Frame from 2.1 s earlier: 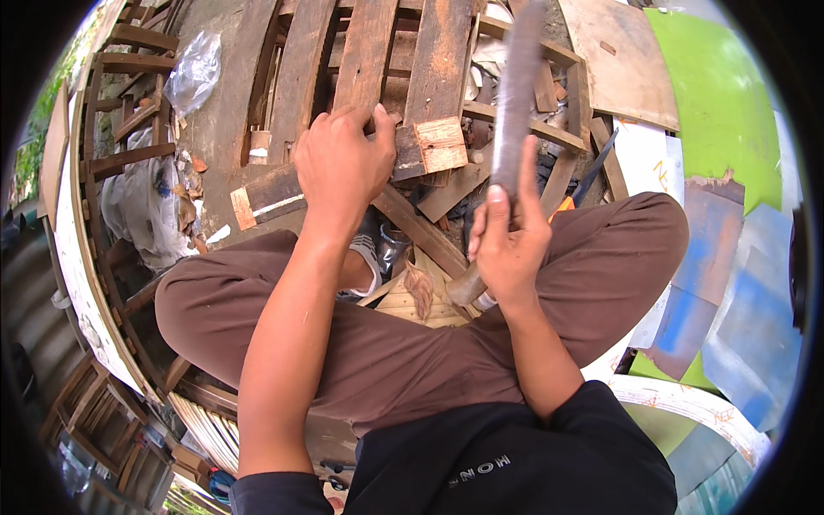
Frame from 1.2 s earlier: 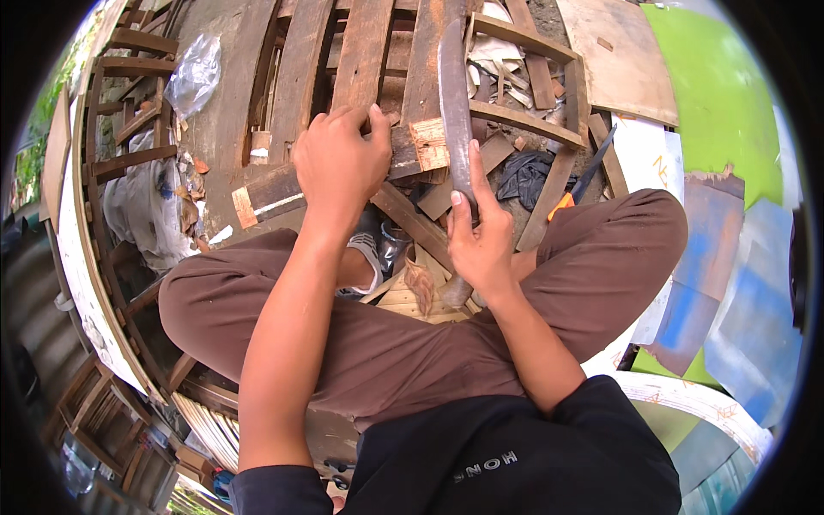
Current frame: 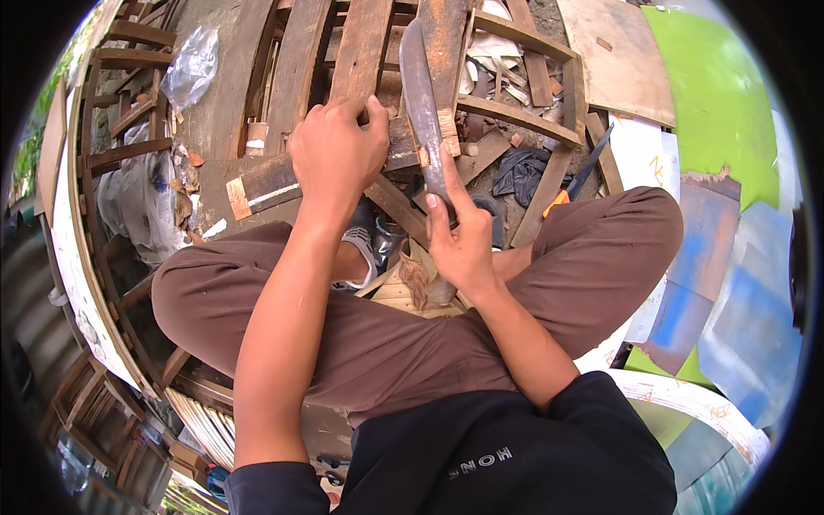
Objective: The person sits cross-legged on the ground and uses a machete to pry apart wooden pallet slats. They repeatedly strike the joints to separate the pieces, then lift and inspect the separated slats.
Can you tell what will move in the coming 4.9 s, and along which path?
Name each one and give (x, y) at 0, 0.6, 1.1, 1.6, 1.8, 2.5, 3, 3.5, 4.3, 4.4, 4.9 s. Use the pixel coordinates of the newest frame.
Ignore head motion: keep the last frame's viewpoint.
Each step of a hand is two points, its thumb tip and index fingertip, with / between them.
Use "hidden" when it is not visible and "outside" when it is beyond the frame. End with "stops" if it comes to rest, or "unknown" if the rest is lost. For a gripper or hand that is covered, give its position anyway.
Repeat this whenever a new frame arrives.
machete: (429, 139) (454, 134) (449, 136) (441, 140) (438, 142) (436, 144) (434, 143) (434, 148) (529, 188) (516, 178) (505, 179)
left hand: (373, 101)/(358, 119) (373, 101)/(359, 117) (371, 102)/(357, 119) (372, 101)/(357, 120) (372, 99)/(355, 119) (371, 101)/(356, 118) (370, 101)/(355, 118) (369, 99)/(352, 114) (422, 136)/(396, 103) (413, 129)/(397, 104) (429, 168)/(407, 108)
right hand: (449, 185)/(471, 132) (456, 189)/(481, 137) (450, 186)/(472, 135) (446, 188)/(468, 137) (450, 188)/(478, 136) (447, 192)/(473, 140) (441, 196)/(462, 144) (425, 200)/(443, 145) (509, 188)/(520, 180) (494, 182)/(512, 173) (462, 146)/(471, 140)

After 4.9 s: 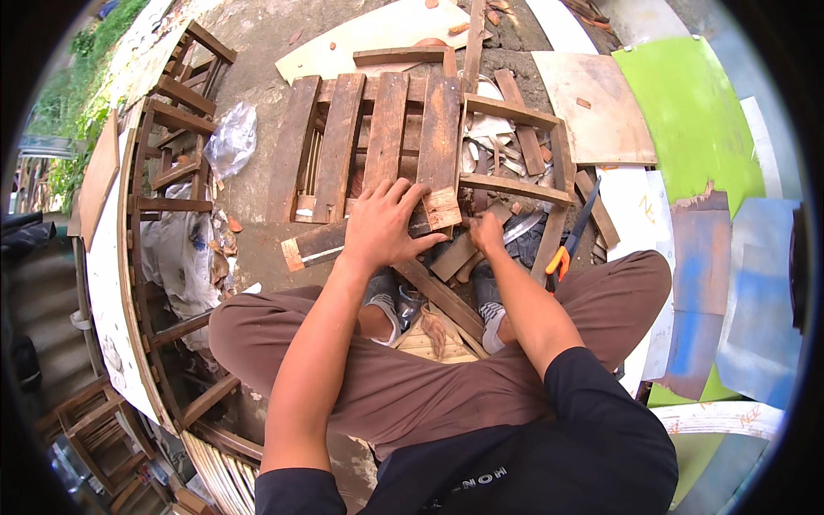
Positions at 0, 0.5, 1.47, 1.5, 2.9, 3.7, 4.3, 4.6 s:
notched wooden plank: (369, 230) (387, 191) (490, 206) (502, 213) (634, 317) (567, 161) (289, 192) (303, 195)
claw hammer: (466, 221) (506, 200) (620, 379) (610, 384) hidden hidden hidden hidden
left hand: (441, 235)/(422, 189) (419, 188)/(405, 144) (516, 89)/(524, 100) (535, 92)/(541, 105) (623, 234)/(637, 227) (386, 48)/(367, 33) (187, 186)/(197, 180) (205, 171)/(212, 165)
right hand: (470, 219)/(477, 214) (532, 194)/(531, 196) (632, 391)/(628, 389) (621, 396)/(618, 395) (614, 398)/(633, 347) (660, 278)/(686, 236) (502, 188)/(501, 194) (465, 134)/(459, 126)

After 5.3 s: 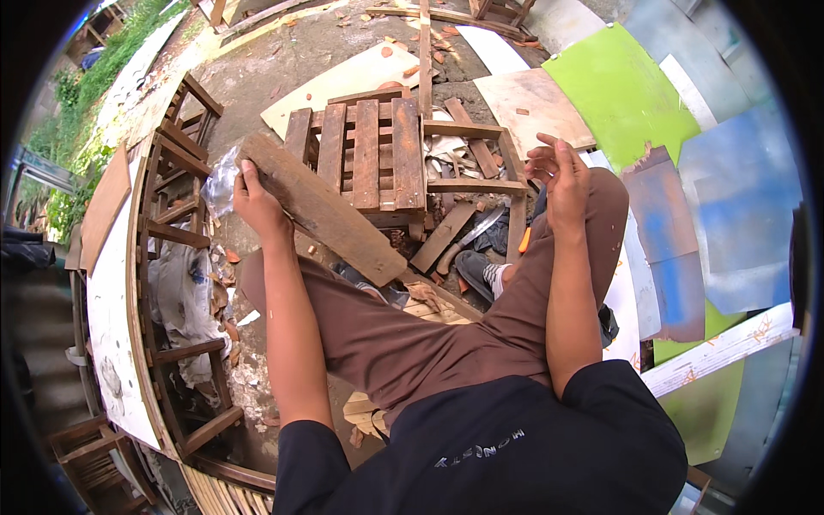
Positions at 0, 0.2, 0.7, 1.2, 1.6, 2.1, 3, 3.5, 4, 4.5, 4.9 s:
notched wooden plank: (322, 210) (315, 207) (321, 198) (349, 196) (360, 186) (362, 183) (372, 186) (371, 221) (366, 227) (372, 215) (375, 192)
U-shaped wooden frame: (404, 94) (404, 94) (404, 94) (404, 94) (406, 103) (404, 97) outside (301, 96) (310, 98) (311, 90) (311, 90)
left hand: (242, 160)/(262, 161) (236, 156)/(257, 150) (245, 149)/(267, 151) (304, 148)/(311, 156) (324, 156)/(328, 161) (333, 157)/(334, 162) (343, 124)/(347, 131) (352, 141)/(355, 150) (356, 146)/(356, 153) (350, 140)/(350, 147) (323, 133)/(325, 141)
right hand: (559, 142)/(537, 137) (589, 149)/(566, 140) (579, 164)/(563, 162) (456, 129)/(453, 134) (412, 142)/(414, 127) (405, 137)/(410, 127) outside (261, 56)/(291, 61) (268, 46)/(295, 46) (322, 25)/(317, 13) (375, 200)/(374, 173)

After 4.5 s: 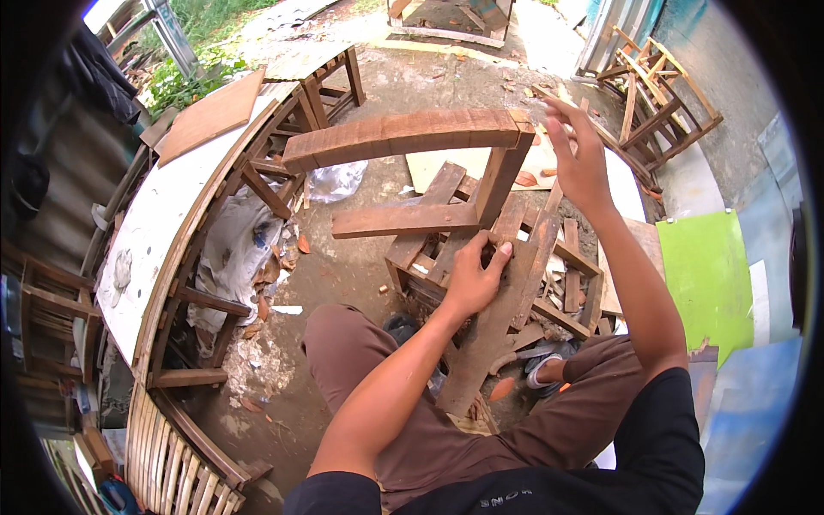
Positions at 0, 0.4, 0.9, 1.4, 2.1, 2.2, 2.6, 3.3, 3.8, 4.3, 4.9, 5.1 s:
notched wooden plank: (487, 322) (502, 305) (540, 307) (540, 313) (554, 294) (556, 295) (577, 292) (606, 296) (579, 295) (562, 291) (526, 227) (531, 227)
U-shaped wooden frame: (502, 178) (502, 178) (491, 172) (506, 179) (481, 171) (478, 172) (504, 171) (511, 160) (515, 169) (512, 155) (526, 142) (529, 142)
left hand: (509, 246)/(500, 247) (494, 227)/(487, 231) (344, 114)/(348, 122) (368, 114)/(367, 116) (439, 242)/(433, 194) (429, 240)/(428, 200) (455, 253)/(444, 222) (440, 141)/(429, 174) (458, 177)/(479, 112) (456, 168)/(485, 107) (454, 172)/(472, 101) (454, 173)/(484, 103)
right hand: (554, 125)/(549, 105) (497, 311)/(503, 280) (538, 298)/(536, 275) (539, 300)/(545, 278) (563, 267)/(554, 268) (562, 266)/(552, 270) (587, 261)/(573, 263) (622, 267)/(607, 268) (584, 273)/(591, 247) (566, 278)/(571, 215) (522, 186)/(519, 149) (522, 182)/(520, 149)

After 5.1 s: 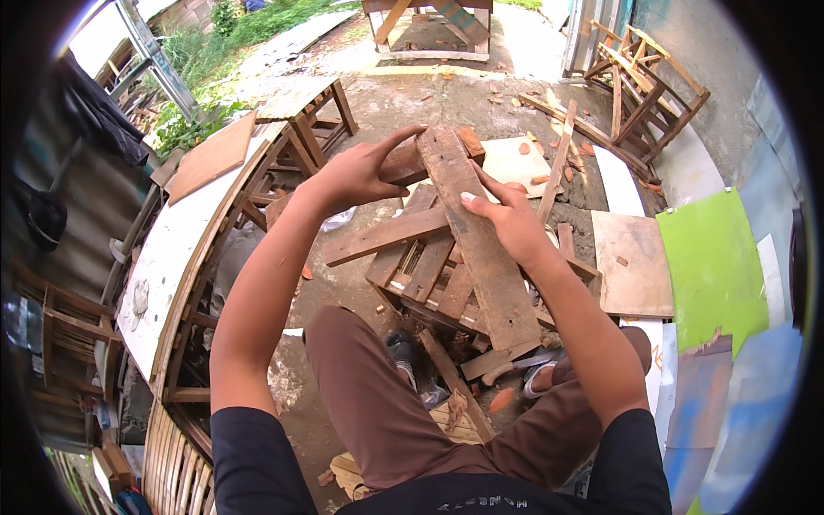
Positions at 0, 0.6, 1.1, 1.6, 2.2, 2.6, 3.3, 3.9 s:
notched wooden plank: (479, 237) (459, 250) (455, 254) (455, 253) (453, 251) (452, 252) (456, 251) (470, 251)
U-shaped wooden frame: (474, 154) (467, 183) (465, 185) (466, 184) (461, 182) (457, 180) (463, 179) (467, 171)
left hand: (404, 196)/(423, 127) (396, 197)/(420, 142) (393, 203)/(411, 140) (394, 198)/(412, 140) (424, 135)/(408, 147) (419, 136)/(395, 163) (431, 136)/(416, 162) (441, 140)/(414, 171)
right hand: (459, 196)/(464, 164) (455, 254)/(466, 195) (453, 249)/(463, 203) (453, 244)/(459, 200) (463, 240)/(465, 193) (466, 239)/(467, 192) (487, 243)/(461, 252) (500, 242)/(470, 258)

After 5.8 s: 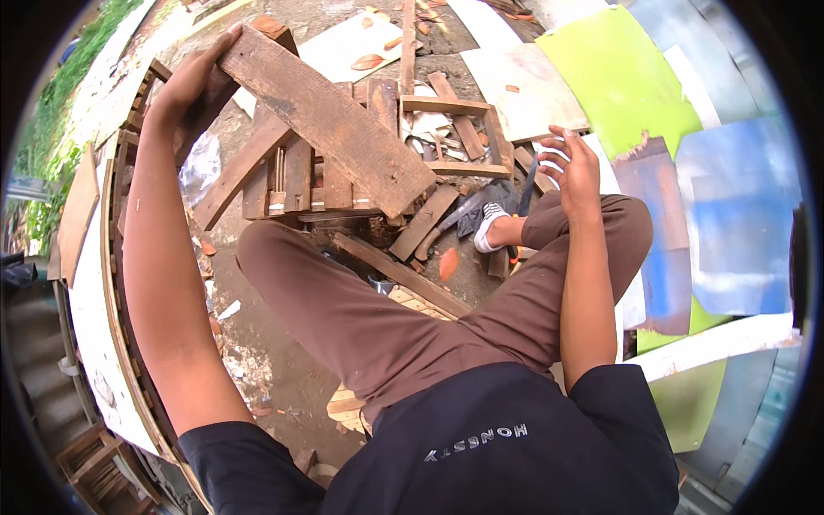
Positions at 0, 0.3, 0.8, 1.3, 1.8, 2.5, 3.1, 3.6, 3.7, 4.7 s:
notched wooden plank: (328, 118) (327, 109) (267, 144) (196, 138) (182, 120) (183, 125) (227, 145) (249, 147) (248, 146) (218, 172)
U-shaped wooden frame: (283, 45) (282, 35) (275, 75) (249, 82) (240, 77) (242, 78) (252, 80) (267, 75) (268, 74) (259, 78)
black plastic bag: hidden hidden hidden (575, 311) (575, 311) (575, 316) (699, 214) (539, 183) (522, 194) (457, 253)
blue hand saw with orange handle: (527, 196) (527, 196) (539, 195) (547, 206) stops
left hand: (234, 35)/(234, 51) (234, 33)/(235, 44) (196, 50)/(217, 57) (167, 53)/(190, 63) (163, 44)/(182, 56) (164, 44)/(176, 55) (173, 56)/(192, 60) (189, 49)/(199, 50) (192, 47)/(202, 47) (171, 48)/(179, 62)
right hand: (566, 128)/(548, 126) (588, 171)/(573, 166) (534, 204)/(533, 210) (561, 174)/(559, 158) (554, 306)/(572, 303) (563, 313)/(567, 312) (717, 254)/(724, 235) (568, 194)/(565, 178) (540, 203)/(537, 189) (455, 253)/(454, 250)

